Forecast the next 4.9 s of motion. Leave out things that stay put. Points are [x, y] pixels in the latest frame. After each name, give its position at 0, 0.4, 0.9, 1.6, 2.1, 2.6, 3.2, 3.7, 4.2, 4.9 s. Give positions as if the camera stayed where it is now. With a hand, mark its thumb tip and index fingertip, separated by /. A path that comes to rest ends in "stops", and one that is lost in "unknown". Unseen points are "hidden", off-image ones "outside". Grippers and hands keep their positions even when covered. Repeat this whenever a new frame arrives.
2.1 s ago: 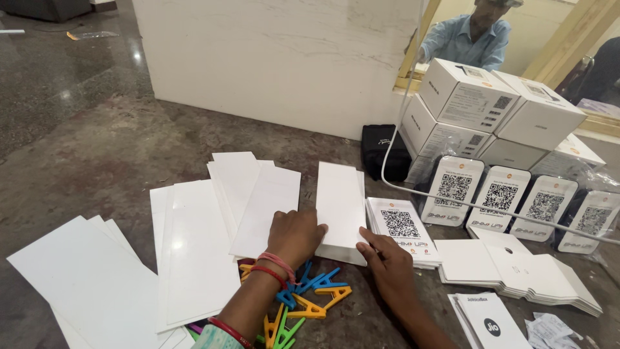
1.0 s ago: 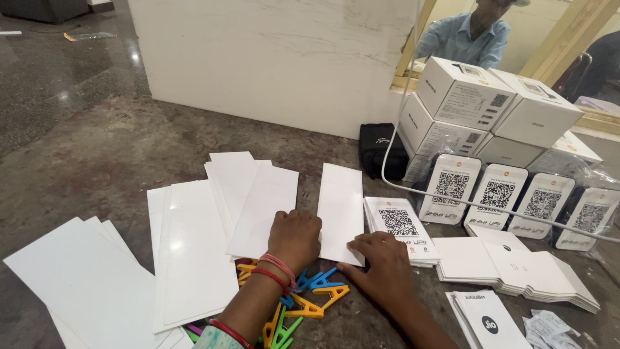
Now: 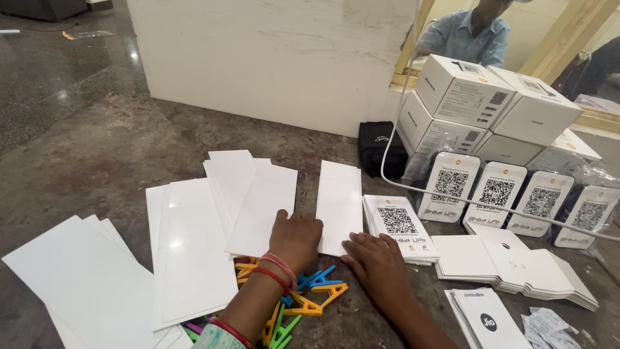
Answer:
white rectangular card: [263, 208] [263, 208] [263, 208] [263, 208] [270, 200] [283, 201] [329, 190] [336, 206] stops
left hand: [312, 238]/[313, 236] [307, 258]/[308, 250] [310, 239]/[314, 238] [312, 238]/[318, 238] [294, 224]/[268, 217] [305, 228]/[286, 233] [313, 184]/[310, 163] [316, 203]/[313, 192] [332, 227]/[323, 220] [321, 239]/[316, 238]
right hand: [345, 259]/[347, 244] [344, 259]/[347, 244] [345, 259]/[346, 243] [344, 258]/[346, 244] [338, 262]/[341, 243] [337, 263]/[340, 245] [342, 258]/[352, 223] [348, 250]/[362, 219] [349, 248]/[358, 226] [345, 256]/[353, 238]

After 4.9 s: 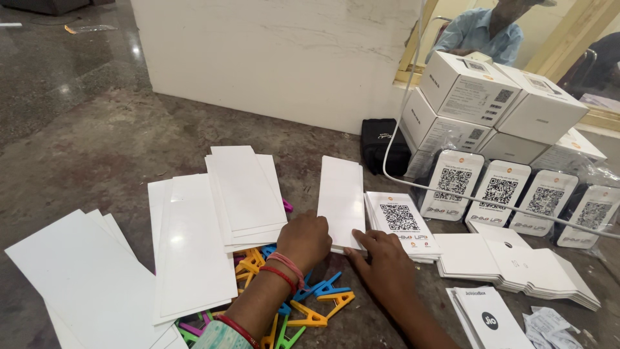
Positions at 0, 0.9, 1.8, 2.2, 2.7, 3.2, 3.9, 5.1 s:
white rectangular card: [248, 187] [248, 187] [251, 191] [263, 192] [279, 197] [292, 204] [338, 197] [343, 202]
left hand: [323, 235]/[318, 234] [309, 214]/[298, 192] [292, 221]/[282, 215] [299, 216]/[293, 208] [304, 223]/[279, 202] [306, 229]/[291, 209] [338, 227]/[321, 218] [336, 239]/[322, 229]
right hand: [348, 253]/[356, 235] [339, 260]/[343, 234] [336, 265]/[338, 239] [336, 265]/[337, 241] [327, 269]/[328, 243] [314, 274]/[312, 246] [371, 233]/[369, 226] [350, 255]/[359, 240]

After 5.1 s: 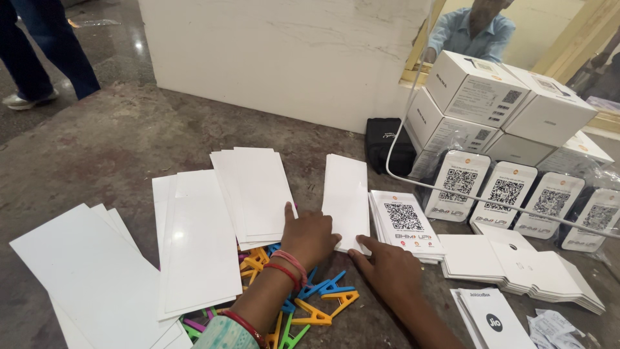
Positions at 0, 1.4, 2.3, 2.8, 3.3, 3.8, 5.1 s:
white rectangular card: [263, 192] [277, 196] [308, 176] [350, 194] [347, 199] [346, 201] [345, 203]
left hand: [338, 238]/[324, 228] [309, 244]/[293, 237] [275, 175]/[281, 170] [327, 208]/[334, 197] [325, 217]/[333, 205] [331, 227]/[325, 227] [309, 232]/[272, 205]
right hand: [352, 255]/[361, 240] [339, 263]/[344, 247] [338, 263]/[340, 243] [359, 242]/[371, 235] [360, 245]/[369, 238] [355, 250]/[362, 244] [348, 256]/[353, 252]

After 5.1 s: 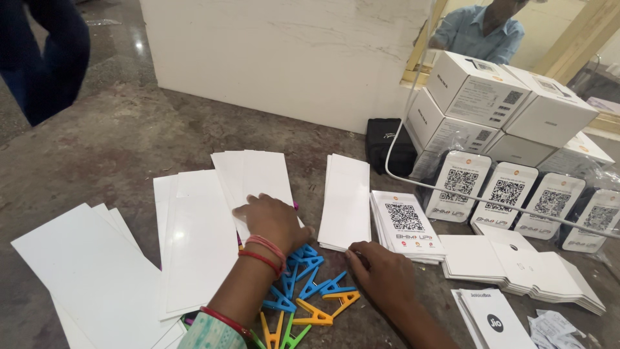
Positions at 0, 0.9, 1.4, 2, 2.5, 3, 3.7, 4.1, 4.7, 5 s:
white rectangular card: [268, 192] [298, 167] [350, 200] stops
white rectangular card: hidden [253, 194] [253, 194] [253, 194] [253, 194] [253, 194] [260, 193] [274, 194] [269, 159] [284, 167]
left hand: [309, 232]/[273, 204] [281, 166]/[283, 148] [328, 206]/[332, 192] [331, 222]/[325, 219] [328, 234]/[322, 223] [333, 218]/[325, 218] [314, 232]/[277, 201] [311, 240]/[294, 217] [264, 182]/[263, 187] [263, 169]/[269, 156]
right hand: [349, 255]/[353, 252] [349, 255]/[352, 242] [361, 241]/[370, 217] [356, 246]/[368, 228] [350, 252]/[363, 236] [348, 255]/[356, 237] [343, 260]/[347, 244] stops

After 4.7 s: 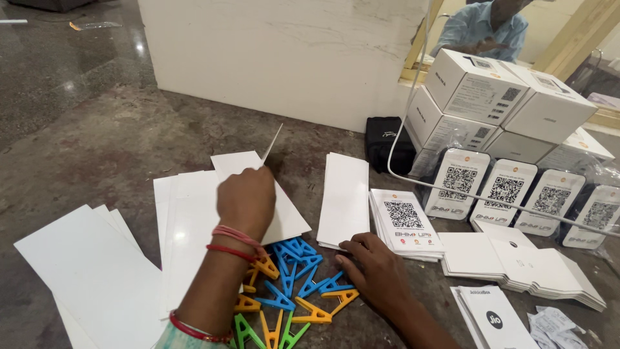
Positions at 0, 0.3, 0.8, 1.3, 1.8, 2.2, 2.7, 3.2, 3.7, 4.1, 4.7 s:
white rectangular card: [265, 160] [280, 168] [345, 202] [343, 201] [342, 199] [340, 200] [338, 202] [337, 203] [336, 203] [336, 196] [336, 196]
white rectangular card: [277, 206] [277, 206] [277, 206] [277, 206] [277, 206] [277, 206] [277, 206] [277, 206] [277, 206] [277, 206] [252, 196]
left hand: [262, 183]/[261, 188] [262, 170]/[267, 157] [321, 205]/[321, 187] [336, 217]/[324, 199] [325, 230]/[322, 225] [324, 234]/[321, 231] [322, 240]/[321, 235] [320, 239]/[321, 232] [321, 238]/[321, 231] [318, 231]/[321, 224] [296, 229]/[295, 230]
right hand: [340, 260]/[343, 247] [341, 260]/[344, 243] [348, 250]/[364, 218] [355, 244]/[364, 225] [355, 248]/[361, 232] [354, 250]/[359, 239] [351, 255]/[359, 241] [352, 252]/[359, 242] [354, 249]/[361, 238] [353, 250]/[358, 237] [349, 252]/[355, 241]

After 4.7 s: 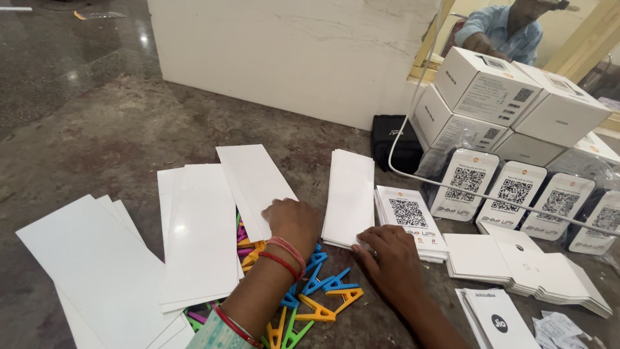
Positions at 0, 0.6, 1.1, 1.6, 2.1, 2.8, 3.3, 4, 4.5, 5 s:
white rectangular card: [262, 190] [289, 175] [314, 189] [318, 192] [353, 192] [350, 198] [350, 198] [350, 198] hidden hidden
white rectangular card: hidden [256, 192] [256, 192] [256, 192] [256, 192] [256, 192] [256, 185] [309, 169] [371, 207] [361, 203]
left hand: [303, 224]/[301, 226] [329, 183]/[321, 173] [348, 214]/[349, 207] [369, 221]/[363, 207] [348, 235]/[332, 227] [341, 240]/[328, 229] [310, 227]/[270, 195] [312, 202]/[319, 177] [350, 250]/[349, 220] [349, 252]/[328, 223]
right hand: [356, 249]/[362, 238] [357, 247]/[362, 233] [372, 234]/[369, 211] [375, 234]/[371, 230] [382, 236]/[378, 230] [366, 245]/[371, 237] [348, 253]/[350, 240] [384, 221]/[353, 224] [385, 225]/[377, 222] [376, 228]/[388, 214]

